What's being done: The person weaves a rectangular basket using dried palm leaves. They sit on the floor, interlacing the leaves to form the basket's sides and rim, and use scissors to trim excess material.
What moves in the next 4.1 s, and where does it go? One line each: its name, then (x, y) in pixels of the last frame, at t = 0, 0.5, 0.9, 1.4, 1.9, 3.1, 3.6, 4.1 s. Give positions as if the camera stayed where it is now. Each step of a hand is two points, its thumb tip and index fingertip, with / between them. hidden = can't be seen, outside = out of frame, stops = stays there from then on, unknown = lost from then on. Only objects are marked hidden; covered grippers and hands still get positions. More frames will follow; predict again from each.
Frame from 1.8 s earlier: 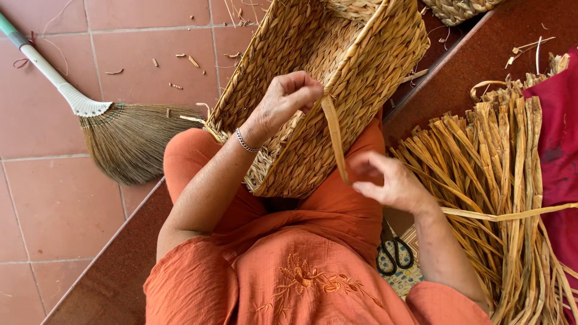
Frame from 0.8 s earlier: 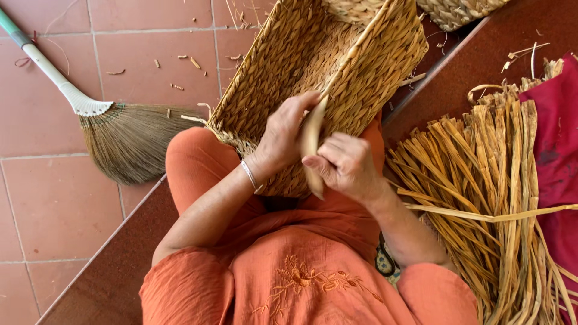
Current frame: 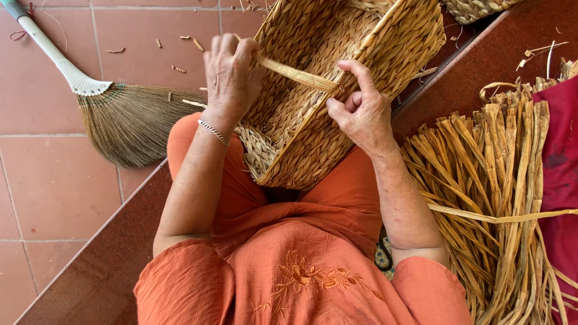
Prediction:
rectangular woven basket: (330, 72) (328, 73) (328, 72) (329, 71) (327, 71) (324, 100) (327, 113) (320, 106)
short dried leaf strip: (289, 72) (296, 79) (302, 78) (307, 82) (332, 111) (297, 167) (282, 142) (266, 148)
black-handled scissors: (383, 251) (383, 251) (383, 251) (383, 251) (383, 251) (383, 251) (391, 235) (381, 242)
left hand: (260, 66)/(253, 50) (313, 92)/(315, 80) (318, 97)/(317, 85) (320, 97)/(325, 79) (315, 93)/(316, 86) (330, 122)/(316, 102) (320, 108)/(317, 108) (313, 109)/(314, 99)
right hand: (333, 104)/(342, 66) (331, 106)/(342, 66) (330, 106)/(342, 62) (328, 104)/(338, 99) (349, 133)/(352, 136) (288, 208)/(296, 191) (398, 233)/(403, 232) (382, 271)/(396, 255)

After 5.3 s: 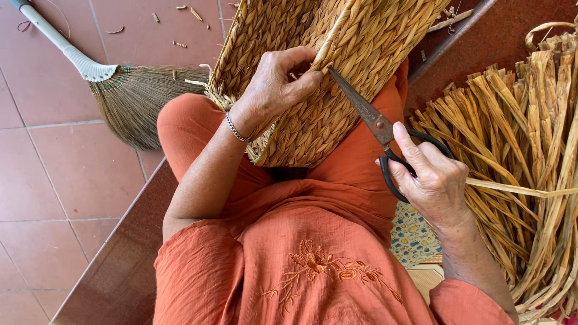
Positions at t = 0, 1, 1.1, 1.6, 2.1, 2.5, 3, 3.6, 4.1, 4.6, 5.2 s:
rectangular woven basket: (321, 52) (320, 49) (317, 48) (317, 49) (317, 48) (320, 47) (320, 48) (321, 47) (322, 50) (329, 38) (327, 45)
short dried leaf strip: (312, 69) (313, 64) (310, 62) (313, 63) (313, 62) (314, 61) (315, 60) (308, 65) (301, 70) (281, 51) (293, 61)
black-handled scissors: (386, 133) (386, 124) (382, 121) (397, 136) (403, 139) (401, 136) (400, 142) (398, 148) (426, 193) (386, 224) (386, 224)
left hand: (316, 73)/(321, 59) (317, 71)/(322, 32) (312, 68)/(319, 36) (309, 67)/(316, 39) (321, 61)/(314, 56) (319, 64)/(319, 46) (315, 71)/(322, 27) (309, 69)/(323, 35) (281, 77)/(288, 69) (261, 54)/(260, 44) (298, 73)/(299, 59)
right hand: (385, 161)/(396, 125) (410, 141)/(392, 107) (403, 140)/(392, 106) (400, 160)/(407, 117) (405, 160)/(416, 118) (399, 158)/(406, 115) (405, 143)/(398, 109) (387, 137)/(392, 96) (429, 196)/(444, 179) (411, 209)/(424, 199) (318, 85)/(329, 83)

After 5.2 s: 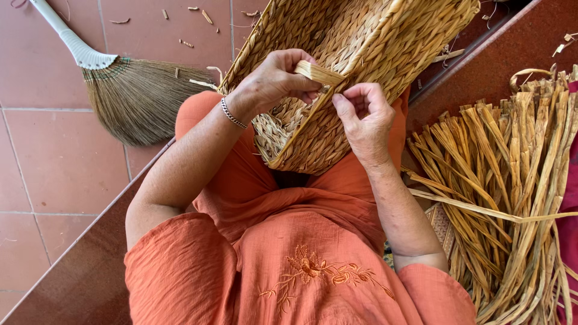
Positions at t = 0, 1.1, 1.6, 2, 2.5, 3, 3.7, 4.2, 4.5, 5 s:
rectangular woven basket: (348, 61) (346, 57) (346, 56) (347, 58) (346, 56) (347, 57) (344, 50) (344, 47) (334, 44) (340, 45)
short dried leaf strip: (312, 71) (322, 71) (321, 68) (331, 93) (333, 124) (333, 120) (290, 64) (299, 67) (315, 84) (314, 83)
left hand: (315, 83)/(317, 70) (323, 84)/(330, 70) (325, 82)/(330, 76) (327, 85)/(327, 76) (329, 95)/(331, 73) (320, 100)/(326, 80) (313, 68)/(315, 78) (285, 62)/(287, 20) (309, 92)/(307, 76) (300, 77)/(299, 73)
right hand: (336, 96)/(345, 95) (334, 93)/(340, 91) (334, 93)/(337, 97) (344, 123)/(348, 130) (354, 144)/(348, 126) (330, 137)/(337, 151) (327, 84)/(330, 71) (325, 78)/(329, 76) (387, 12)/(381, 7) (403, 5)/(389, 17)

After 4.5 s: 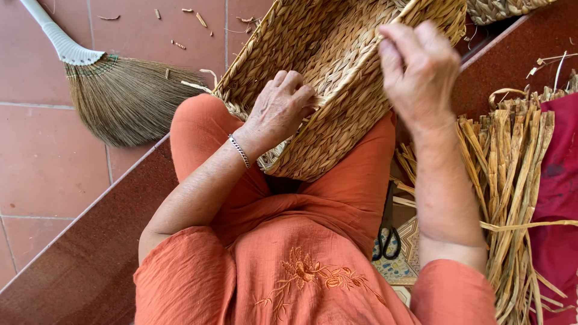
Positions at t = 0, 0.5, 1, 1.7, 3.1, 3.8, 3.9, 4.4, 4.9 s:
short dried leaf strip: (318, 102) (316, 100) (316, 95) (323, 92) (331, 130) (331, 129) (331, 133) (298, 96) (319, 106)
left hand: (312, 109)/(311, 94) (303, 94)/(302, 90) (312, 100)/(310, 90) (321, 108)/(324, 94) (320, 117)/(325, 101) (318, 124)/(320, 116) (325, 117)/(318, 114) (316, 104)/(319, 112) (307, 117)/(316, 97)
right hand: (390, 41)/(385, 36) (404, 35)/(390, 44) (330, 112)/(341, 109) (330, 112)/(336, 109) (338, 148)/(344, 137) (330, 143)/(341, 157) (330, 145)/(337, 158) (329, 111)/(330, 94) (329, 122)/(333, 89)

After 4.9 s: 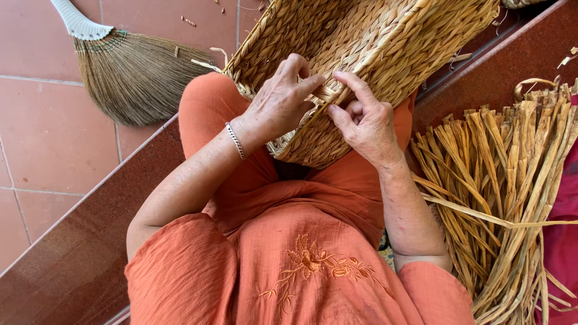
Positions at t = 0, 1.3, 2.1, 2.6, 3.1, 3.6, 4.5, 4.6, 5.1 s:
rectangular woven basket: (357, 52) (357, 55) (356, 58) (349, 54) (343, 56) (346, 55) (350, 60) stops
short dried leaf strip: (323, 92) (328, 96) (333, 120) (325, 117) (321, 109) (317, 101) (323, 105) stops
left hand: (310, 105)/(320, 82) (328, 100)/(326, 90) (319, 119)/(321, 109) (317, 117)/(312, 113) (317, 116)/(307, 115) (311, 104)/(313, 94) (315, 110)/(317, 101) (314, 109)/(316, 103) (312, 113)/(314, 113)
right hand: (333, 110)/(339, 75) (331, 113)/(345, 98) (333, 141)/(344, 138) (321, 125)/(329, 138) (304, 129)/(319, 137) (321, 111)/(321, 92) (324, 117)/(328, 95) (323, 118)/(329, 93) (323, 118)/(328, 112)

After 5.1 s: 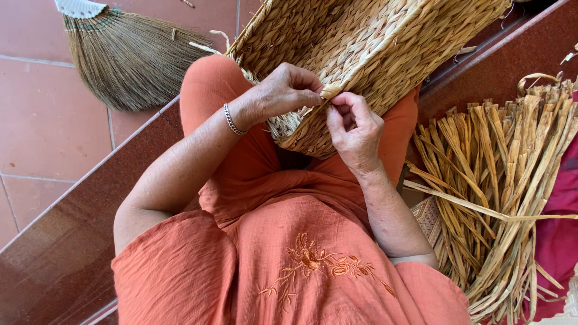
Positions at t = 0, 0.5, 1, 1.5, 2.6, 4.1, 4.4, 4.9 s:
rectangular woven basket: (363, 43) (366, 41) (369, 35) (377, 42) (370, 44) (374, 52) (370, 50) (368, 49)
long dried leaf strip: (508, 218) (508, 218) (508, 218) (508, 218) (509, 222) (534, 201) (540, 202) (541, 199)
left hand: (318, 101)/(320, 101) (326, 98)/(318, 88) (316, 111)/(320, 90) (321, 99)/(317, 98) (318, 72)/(313, 79) (345, 111)/(357, 79) (348, 83)/(347, 81) (339, 75)/(336, 70)
right hand: (330, 107)/(336, 101) (330, 111)/(334, 110) (330, 110)/(335, 109) (407, 90)/(439, 78) (422, 196)/(417, 194) (371, 86)/(372, 90) (370, 89)/(370, 92) (352, 92)/(357, 94)

